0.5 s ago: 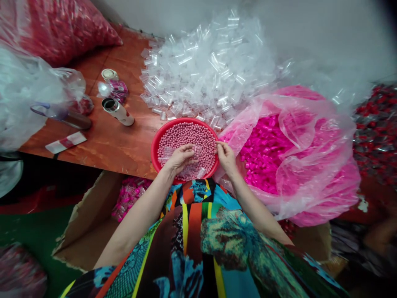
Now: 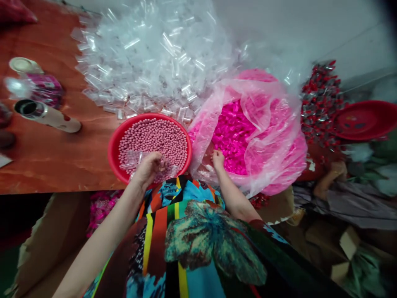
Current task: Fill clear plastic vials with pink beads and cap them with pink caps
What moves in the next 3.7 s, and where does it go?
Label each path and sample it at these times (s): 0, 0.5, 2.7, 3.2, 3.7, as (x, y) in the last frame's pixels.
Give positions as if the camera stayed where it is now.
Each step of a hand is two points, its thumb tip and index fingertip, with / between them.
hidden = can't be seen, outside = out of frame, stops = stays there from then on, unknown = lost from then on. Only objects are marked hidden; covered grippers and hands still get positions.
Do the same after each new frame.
clear plastic vial: (161, 163) (169, 162) (172, 165) stops
left hand: (163, 159)/(161, 162) (173, 156)/(169, 157) (175, 159)/(172, 155) (172, 161)/(170, 156) (169, 163)/(169, 155)

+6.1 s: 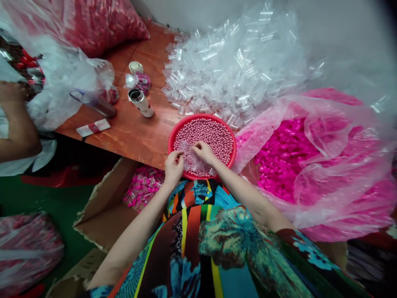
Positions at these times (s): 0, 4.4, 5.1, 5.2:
left hand: (183, 158)/(184, 154) (158, 216)/(167, 210) (196, 143)/(196, 145) (196, 146)/(197, 147)
right hand: (193, 148)/(193, 149) (211, 157)/(210, 162) (217, 151)/(214, 153) (215, 152)/(213, 154)

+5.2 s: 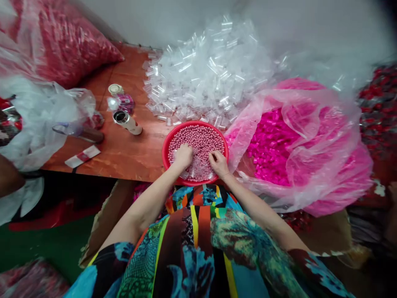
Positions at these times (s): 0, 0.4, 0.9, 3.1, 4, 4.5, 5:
clear plastic vial: hidden (197, 155) (200, 153) (215, 152) (219, 156) stops
left hand: (191, 154)/(192, 154) (200, 158)/(200, 155) (205, 157)/(203, 148) (217, 143)/(217, 148) (221, 152)/(221, 148) stops
right hand: (210, 155)/(208, 158) (201, 153)/(201, 151) (202, 149)/(204, 156) (250, 156)/(251, 155) (227, 150)/(224, 148) (229, 151)/(225, 148) (228, 151)/(222, 148)

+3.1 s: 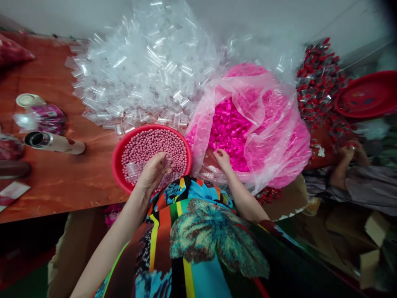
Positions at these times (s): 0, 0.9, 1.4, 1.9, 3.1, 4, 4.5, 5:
clear plastic vial: (167, 162) (171, 166) (174, 166) (173, 167) stops
left hand: (167, 153)/(170, 157) (172, 162)/(172, 157) (175, 163)/(173, 158) (173, 162)/(171, 158) (172, 162)/(169, 159) (177, 165)/(173, 160) (178, 165)/(174, 161) (173, 162)/(172, 161)
right hand: (214, 152)/(215, 151) (176, 160)/(172, 158) (179, 159)/(176, 156) (178, 160)/(171, 158) (172, 161)/(168, 161) (174, 160)/(173, 159) (176, 162)/(173, 162) (171, 168)/(170, 152)

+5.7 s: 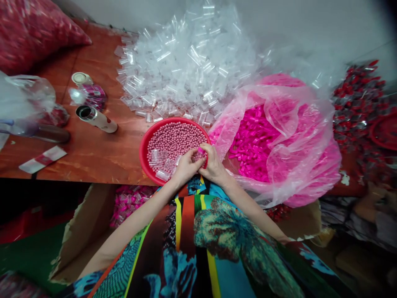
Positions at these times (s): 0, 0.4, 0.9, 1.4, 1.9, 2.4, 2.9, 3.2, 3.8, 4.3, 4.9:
clear plastic vial: (198, 157) (200, 159) (180, 161) hidden hidden hidden hidden hidden hidden hidden hidden
pink plastic cap: (201, 151) (202, 152) (182, 153) hidden hidden hidden hidden hidden hidden hidden hidden
clear plastic vial: hidden hidden hidden hidden (182, 155) (186, 149) (186, 154) (185, 159) (187, 164) (183, 164) (190, 162)
left hand: (205, 159)/(202, 153) (204, 157)/(206, 157) (181, 157)/(184, 155) (127, 184)/(128, 179) (181, 159)/(183, 155) (188, 151)/(190, 148) unknown
right hand: (197, 165)/(197, 147) (195, 165)/(197, 147) (188, 169)/(193, 150) (176, 161)/(177, 159) (184, 156)/(183, 156) (237, 157)/(233, 156) (234, 157)/(232, 156) (231, 149)/(235, 153) (195, 157)/(189, 154) (196, 152)/(190, 150) (194, 153)/(192, 153)

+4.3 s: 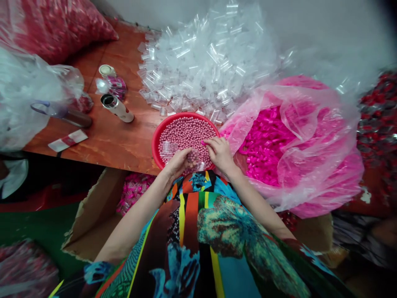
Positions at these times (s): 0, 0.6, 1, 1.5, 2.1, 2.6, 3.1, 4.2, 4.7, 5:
pink plastic cap: (203, 143) (202, 146) (201, 148) (199, 149) (200, 148) (196, 150) (197, 150) hidden hidden hidden
left hand: (196, 148)/(197, 153) (203, 151)/(203, 153) (203, 150)/(203, 153) (202, 152)/(203, 153) (203, 151)/(202, 153) (199, 155)/(199, 155) (199, 156)/(200, 154) unknown
right hand: (206, 146)/(200, 143) (205, 145)/(203, 146) (204, 147)/(201, 148) (203, 152)/(199, 151) (196, 159)/(197, 147) (193, 161)/(196, 150) (194, 161)/(193, 144) (197, 158)/(195, 153) (193, 155)/(191, 147) (191, 153)/(189, 148)

